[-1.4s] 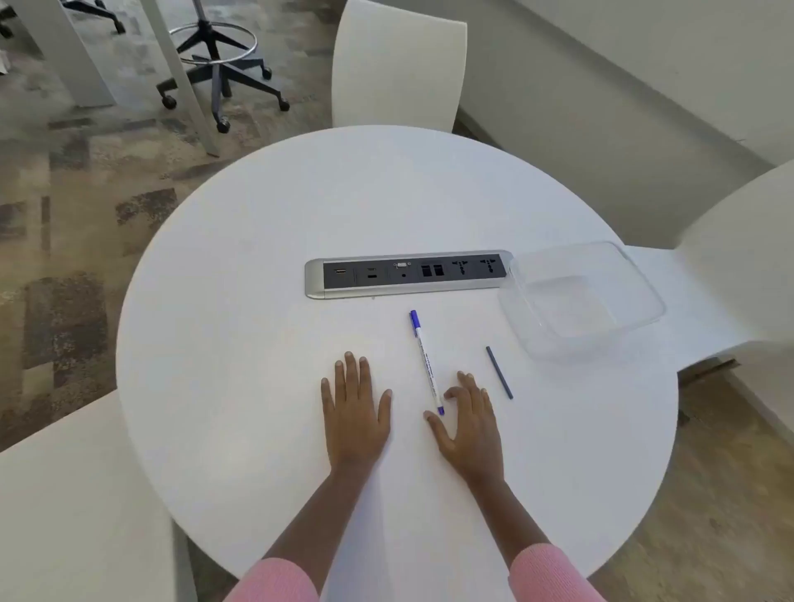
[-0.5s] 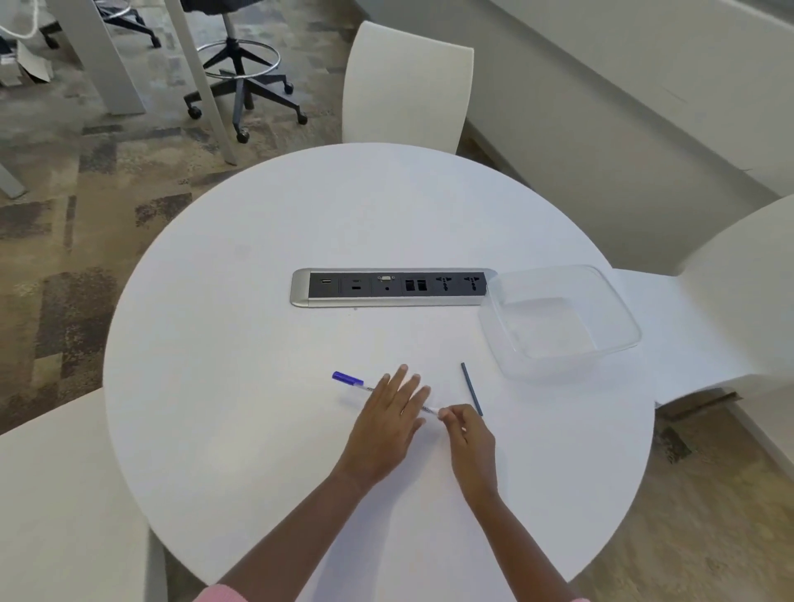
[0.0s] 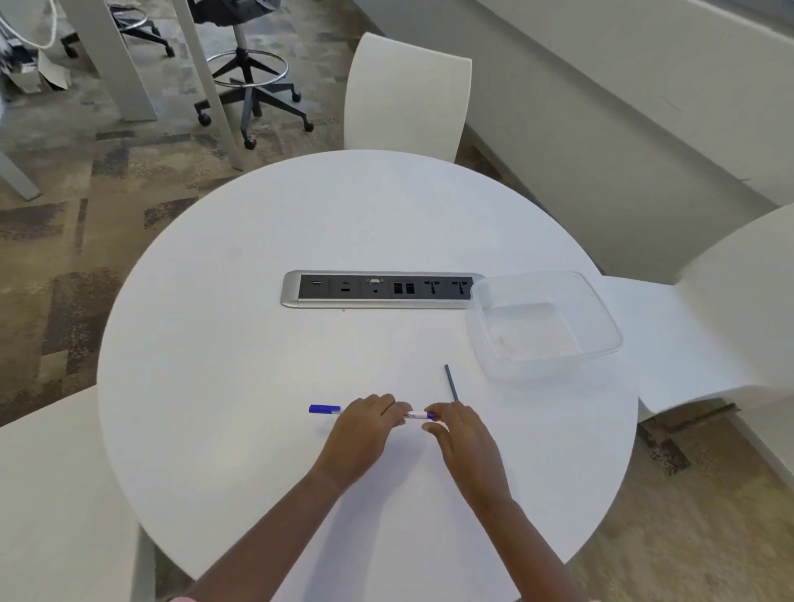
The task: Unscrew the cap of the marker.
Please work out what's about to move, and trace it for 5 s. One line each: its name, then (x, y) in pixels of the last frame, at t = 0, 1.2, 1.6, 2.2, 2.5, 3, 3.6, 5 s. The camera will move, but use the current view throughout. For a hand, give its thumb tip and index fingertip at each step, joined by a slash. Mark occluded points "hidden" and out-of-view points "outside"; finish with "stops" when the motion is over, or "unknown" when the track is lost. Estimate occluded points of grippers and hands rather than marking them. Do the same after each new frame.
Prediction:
white marker with blue tip cap: (372, 412) (368, 404) (358, 394) (363, 392) (363, 389) (360, 389) (364, 388) (354, 381)
small blue end cap: (432, 416) hidden (420, 393) hidden hidden hidden hidden (421, 382)
left hand: (399, 414)/(405, 415) (381, 405)/(399, 410) (382, 399)/(386, 400) (388, 389)/(391, 397) (388, 386)/(391, 393) (386, 386)/(387, 395) (393, 386)/(394, 392) (382, 382)/(385, 386)
right hand: (430, 418)/(427, 415) (421, 419)/(427, 439) (420, 402)/(415, 398) (425, 392)/(430, 407) (425, 390)/(436, 417) (424, 384)/(420, 398) (426, 387)/(439, 396) (425, 381)/(428, 386)

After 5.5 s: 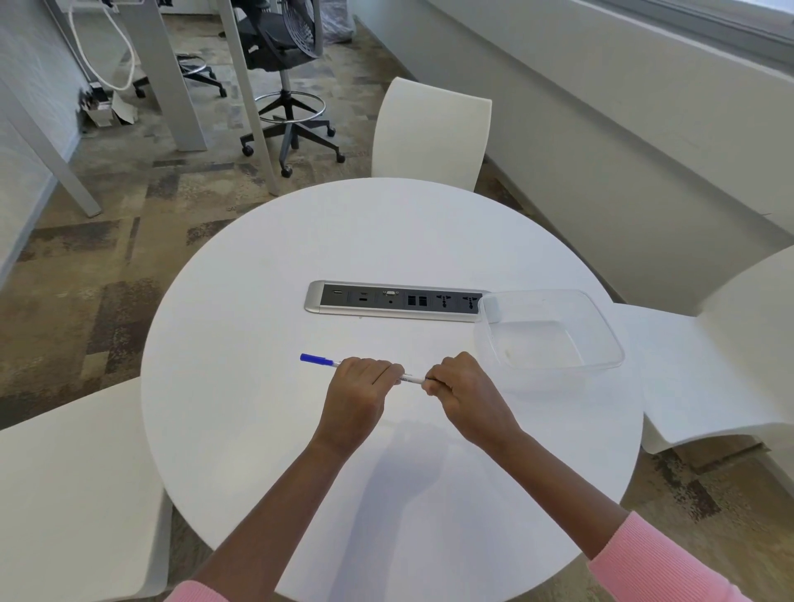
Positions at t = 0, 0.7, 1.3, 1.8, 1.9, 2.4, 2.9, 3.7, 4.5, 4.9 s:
white marker with blue tip cap: (367, 370) (359, 367) (361, 371) (363, 367) (364, 367) (348, 369) (354, 375) (361, 375) (353, 371) (359, 365)
small blue end cap: (423, 377) (421, 375) (420, 377) (415, 373) (414, 373) (408, 369) hidden hidden (416, 380) (419, 381)
left hand: (388, 366)/(393, 374) (385, 365)/(389, 367) (382, 367)/(391, 369) (382, 365)/(390, 370) (382, 364)/(390, 370) (371, 360)/(374, 365) (379, 362)/(379, 370) (377, 372)/(387, 377) (379, 367)/(380, 373) (382, 362)/(386, 368)
right hand: (426, 375)/(427, 392) (430, 364)/(421, 381) (420, 373)/(428, 387) (415, 373)/(426, 397) (418, 375)/(424, 392) (417, 369)/(413, 360) (418, 366)/(420, 376) (423, 389)/(420, 398) (420, 377)/(426, 381) (420, 376)/(423, 388)

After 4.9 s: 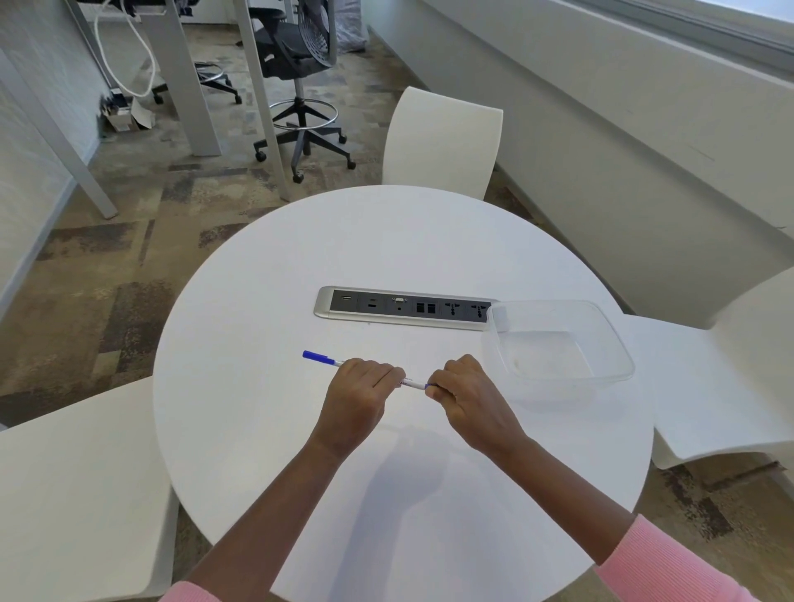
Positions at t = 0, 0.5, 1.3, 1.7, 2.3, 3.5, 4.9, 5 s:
small blue end cap: (427, 389) (432, 391) (438, 393) (441, 395) (433, 378) (434, 368) (441, 372) (441, 373)
left hand: (391, 368)/(395, 374) (393, 363)/(397, 376) (391, 372)/(397, 379) (399, 373)/(404, 379) (393, 367)/(396, 373) (393, 355)/(398, 362) (399, 356)/(405, 359) (400, 356)/(404, 359)
right hand: (429, 384)/(431, 396) (434, 390)/(431, 402) (438, 381)/(439, 391) (440, 391)/(439, 407) (432, 379)/(437, 381) (441, 362)/(443, 369) (436, 358)/(446, 395) (437, 356)/(447, 390)

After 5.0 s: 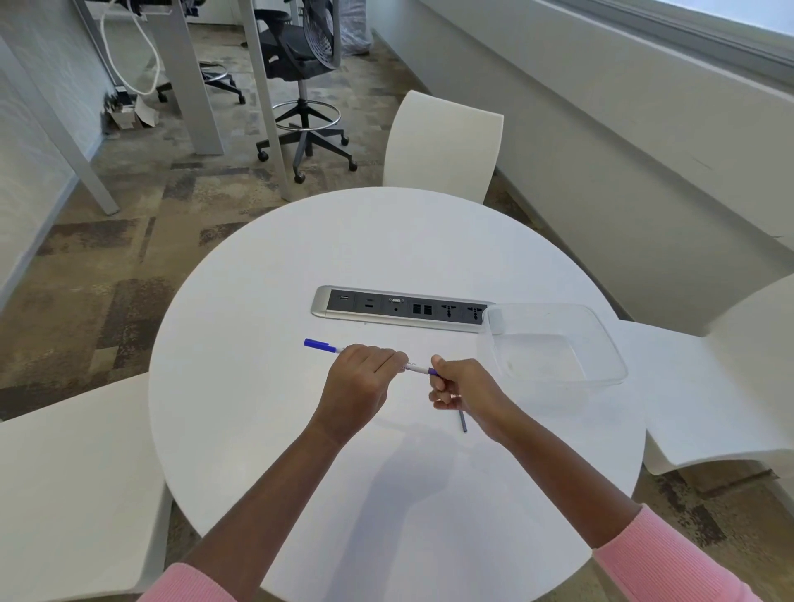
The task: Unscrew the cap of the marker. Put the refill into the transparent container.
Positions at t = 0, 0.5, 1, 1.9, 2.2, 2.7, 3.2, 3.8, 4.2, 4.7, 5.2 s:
white marker with blue tip cap: (368, 357) (362, 356) (365, 357) (361, 358) (359, 358) (357, 362) (337, 367) (332, 374) (335, 380) (369, 386) (403, 399)
small blue end cap: (434, 372) (429, 369) (430, 371) (433, 373) (430, 372) (427, 376) (434, 381) (445, 403) (439, 405) (433, 408) (433, 408)
left hand: (394, 355)/(398, 359) (388, 355)/(392, 360) (389, 356)/(394, 360) (388, 358)/(393, 360) (385, 357)/(391, 359) (384, 361)/(387, 366) (363, 364)/(371, 368) (358, 371)/(365, 373) (354, 378)/(363, 384) (384, 383)/(389, 389) (391, 409)/(410, 407)
right hand: (431, 356)/(439, 389) (423, 375)/(428, 376) (432, 359)/(438, 401) (433, 377)/(433, 377) (436, 361)/(432, 402) (437, 375)/(432, 385) (450, 374)/(444, 401) (456, 411)/(460, 412) (449, 425)/(452, 420) (409, 404)/(388, 426) (397, 389)/(395, 398)

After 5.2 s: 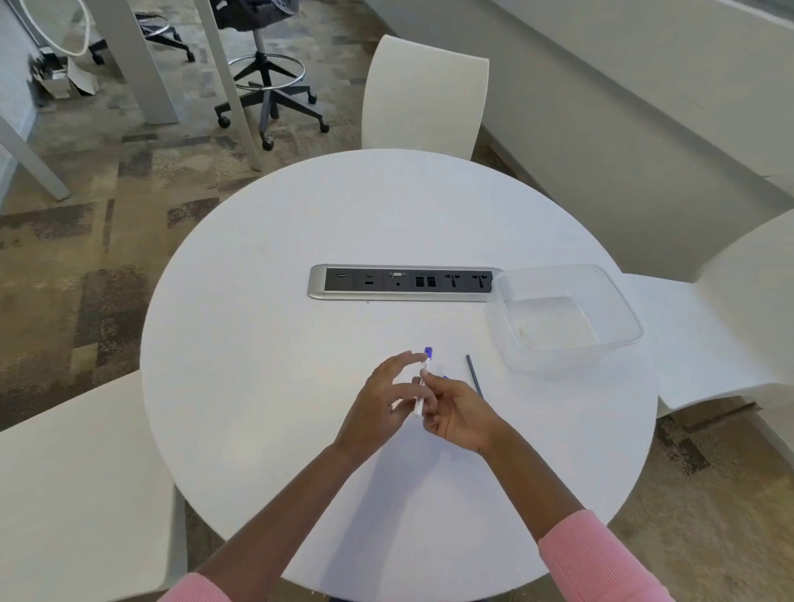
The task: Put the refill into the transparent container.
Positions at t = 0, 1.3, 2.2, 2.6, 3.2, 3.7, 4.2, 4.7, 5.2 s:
white marker with blue tip cap: (423, 381) (433, 371) (447, 329) (443, 365) (394, 382) (376, 380) stops
dark ink refill stick: hidden hidden (404, 383) (419, 382) (415, 383) (412, 383) (414, 369) (470, 342) (535, 307)
left hand: (411, 393)/(432, 390) (360, 393)/(347, 372) stops
right hand: (417, 372)/(416, 382) (430, 372)/(428, 371) (445, 324)/(442, 333) (436, 357)/(445, 352) (389, 365)/(403, 357) (409, 362)/(419, 359) (426, 377)/(423, 367) (479, 349)/(472, 339) (548, 312)/(547, 309)

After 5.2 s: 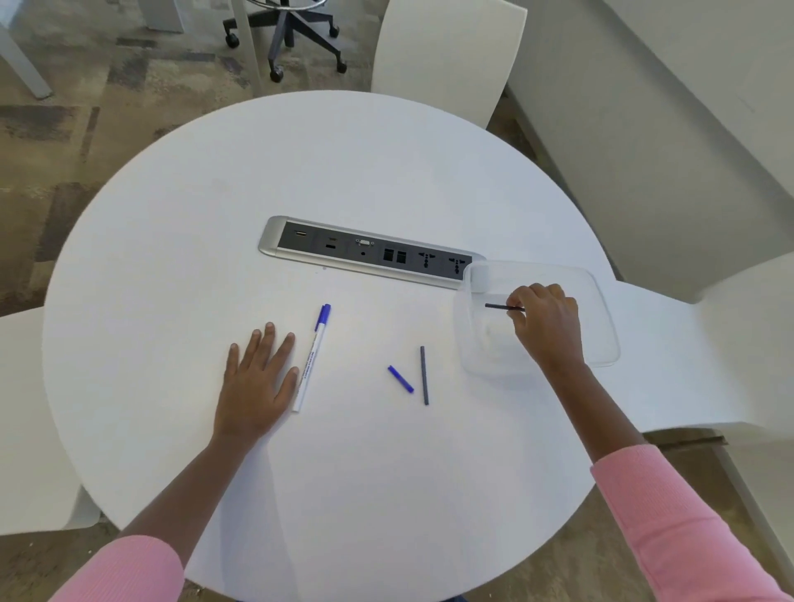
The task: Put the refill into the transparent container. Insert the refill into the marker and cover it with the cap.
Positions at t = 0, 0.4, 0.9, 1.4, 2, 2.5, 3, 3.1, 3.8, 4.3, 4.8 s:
white marker with blue tip cap: (311, 357) (311, 357) (311, 357) (311, 357) (311, 357) (309, 354) (318, 350) (320, 348) (319, 366) (320, 376) (334, 373)
dark ink refill stick: (506, 307) (513, 312) (510, 320) stops
dark blue ink refill stick: (424, 375) (424, 375) (424, 375) (424, 375) (424, 375) (424, 375) (424, 375) (424, 375) (424, 375) (431, 363) (407, 340)
left hand: (291, 369)/(284, 343) (290, 368)/(284, 343) (291, 368)/(284, 342) (292, 369)/(286, 345) (288, 372)/(285, 346) (286, 370)/(286, 349) (303, 351)/(317, 345) (322, 351)/(338, 349) (340, 369)/(341, 362) (338, 368)/(337, 368) (348, 362)/(354, 363)
right hand: (521, 314)/(520, 311) (524, 313)/(518, 309) (518, 319)/(514, 311) (512, 289)/(507, 288) (320, 358)/(332, 355) (319, 364)/(322, 356) (331, 366)/(328, 357) (333, 364)/(329, 355) (433, 365)/(439, 361) (440, 373)/(438, 377) (406, 338)/(407, 328)

